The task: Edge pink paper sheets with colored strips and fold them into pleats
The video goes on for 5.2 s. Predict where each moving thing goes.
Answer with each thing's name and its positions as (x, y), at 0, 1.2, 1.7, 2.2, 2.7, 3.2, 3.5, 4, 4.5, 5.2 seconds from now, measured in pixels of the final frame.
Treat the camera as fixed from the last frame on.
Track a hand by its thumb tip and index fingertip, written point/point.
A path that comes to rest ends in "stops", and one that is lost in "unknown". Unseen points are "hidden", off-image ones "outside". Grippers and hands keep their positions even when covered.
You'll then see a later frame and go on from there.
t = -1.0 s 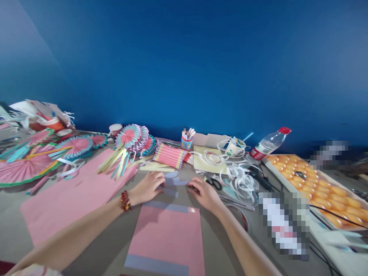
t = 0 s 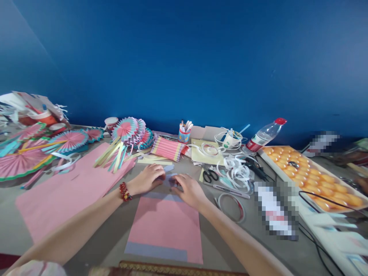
lavender paper strip: (168, 177) (184, 183) (193, 195) (197, 198) (185, 197) (184, 202) stops
left hand: (163, 180)/(164, 180) (176, 184)/(175, 187) (191, 192)/(193, 193) (168, 234)/(177, 221) (169, 217)/(175, 209) (169, 216)/(176, 207) (168, 214)/(176, 207) (169, 216)/(177, 206) stops
right hand: (174, 189)/(172, 181) (190, 191)/(187, 179) (201, 197)/(197, 198) (201, 199)/(198, 201) (188, 195)/(193, 201) (187, 199)/(191, 205) stops

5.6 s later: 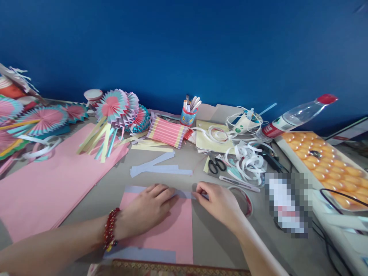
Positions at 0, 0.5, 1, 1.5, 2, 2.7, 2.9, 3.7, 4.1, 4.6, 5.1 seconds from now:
lavender paper strip: (189, 195) (190, 194) (189, 194) (194, 193) (198, 196) (185, 189) (187, 188) (183, 193) stops
left hand: (169, 212)/(176, 199) (168, 210)/(178, 198) (168, 210)/(178, 197) (180, 230)/(191, 202) (184, 238)/(190, 205) (188, 200)/(191, 184) (179, 193)/(184, 185) (166, 196)/(183, 196) (165, 196)/(186, 197) stops
right hand: (198, 193)/(199, 196) (198, 192)/(199, 195) (198, 193)/(199, 195) (196, 192)/(198, 194) (201, 194)/(201, 194) (195, 190)/(191, 196) (193, 187)/(193, 190) (191, 200)/(187, 197) (192, 195)/(188, 198) (194, 194)/(187, 199) (196, 197)/(187, 200)

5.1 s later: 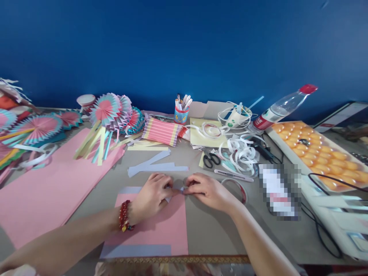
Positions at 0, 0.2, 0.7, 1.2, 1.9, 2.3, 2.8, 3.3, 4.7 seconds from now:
lavender paper strip: (181, 189) (180, 189) (180, 189) (180, 189) (181, 188) (181, 188) (181, 189) (181, 189) (198, 185)
left hand: (163, 194)/(183, 191) (163, 195)/(183, 192) (162, 194)/(184, 191) (162, 194)/(183, 190) (161, 194)/(181, 192) (163, 194)/(181, 192) (164, 193)/(180, 192) (163, 194)/(182, 192) (175, 199)/(184, 192)
right hand: (192, 191)/(183, 195) (193, 191)/(183, 194) (194, 190)/(183, 194) (194, 190)/(183, 194) (195, 190)/(186, 193) (195, 193)/(186, 194) (198, 197)/(186, 200) (199, 194)/(186, 196) (194, 179)/(194, 176)

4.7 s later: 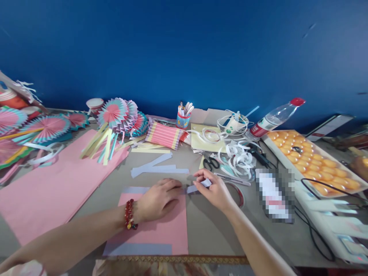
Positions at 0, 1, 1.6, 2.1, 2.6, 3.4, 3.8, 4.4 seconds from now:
pink paper sheet with lavender edging: (151, 219) (150, 219) (149, 213) (149, 203) stops
lavender paper strip: (198, 186) (205, 192) (205, 199) (198, 215) (189, 212) stops
left hand: (177, 199)/(186, 193) (176, 202)/(185, 191) (177, 192)/(183, 179) (162, 245)/(173, 234) (161, 223)/(172, 222) (162, 224)/(172, 219) stops
right hand: (195, 181)/(195, 177) (211, 188)/(209, 189) (204, 193)/(203, 191) (196, 212)/(194, 208) (190, 208)/(187, 210) (192, 211)/(188, 214) stops

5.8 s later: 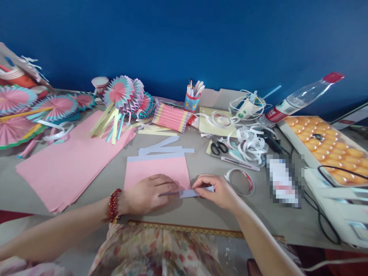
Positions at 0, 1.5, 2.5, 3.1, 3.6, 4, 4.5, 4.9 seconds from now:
left hand: (170, 199)/(180, 196) (171, 198)/(181, 195) (170, 198)/(180, 195) (170, 198)/(179, 196) (170, 198)/(178, 196) (170, 198)/(179, 196) (167, 201)/(178, 199) (173, 209)/(182, 204)

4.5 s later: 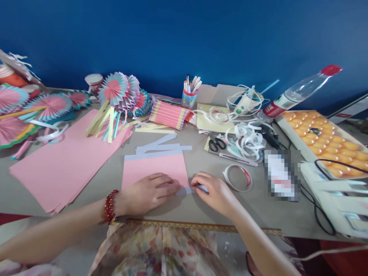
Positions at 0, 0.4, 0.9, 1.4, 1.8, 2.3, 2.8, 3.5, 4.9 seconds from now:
pink paper sheet with lavender edging: (155, 172) (155, 172) (155, 175) (152, 180) (159, 169) stops
lavender paper strip: (191, 189) (192, 190) (194, 188) (201, 184) (205, 190) (189, 189) (181, 182) (176, 185) (184, 186)
left hand: (166, 198)/(176, 196) (171, 207)/(180, 201) (177, 218)/(186, 201) (177, 221)/(184, 200) (177, 202)/(181, 201) (180, 211)/(184, 201) (180, 183)/(176, 188) (173, 184)/(170, 188) (178, 201)/(185, 191)
right hand: (198, 187)/(193, 190) (195, 186)/(193, 189) (196, 188)/(193, 189) (203, 187)/(196, 183) (204, 189)/(198, 184) (200, 197)/(193, 187) (191, 191)/(183, 182) (191, 186)/(187, 183) (191, 185)/(188, 183)

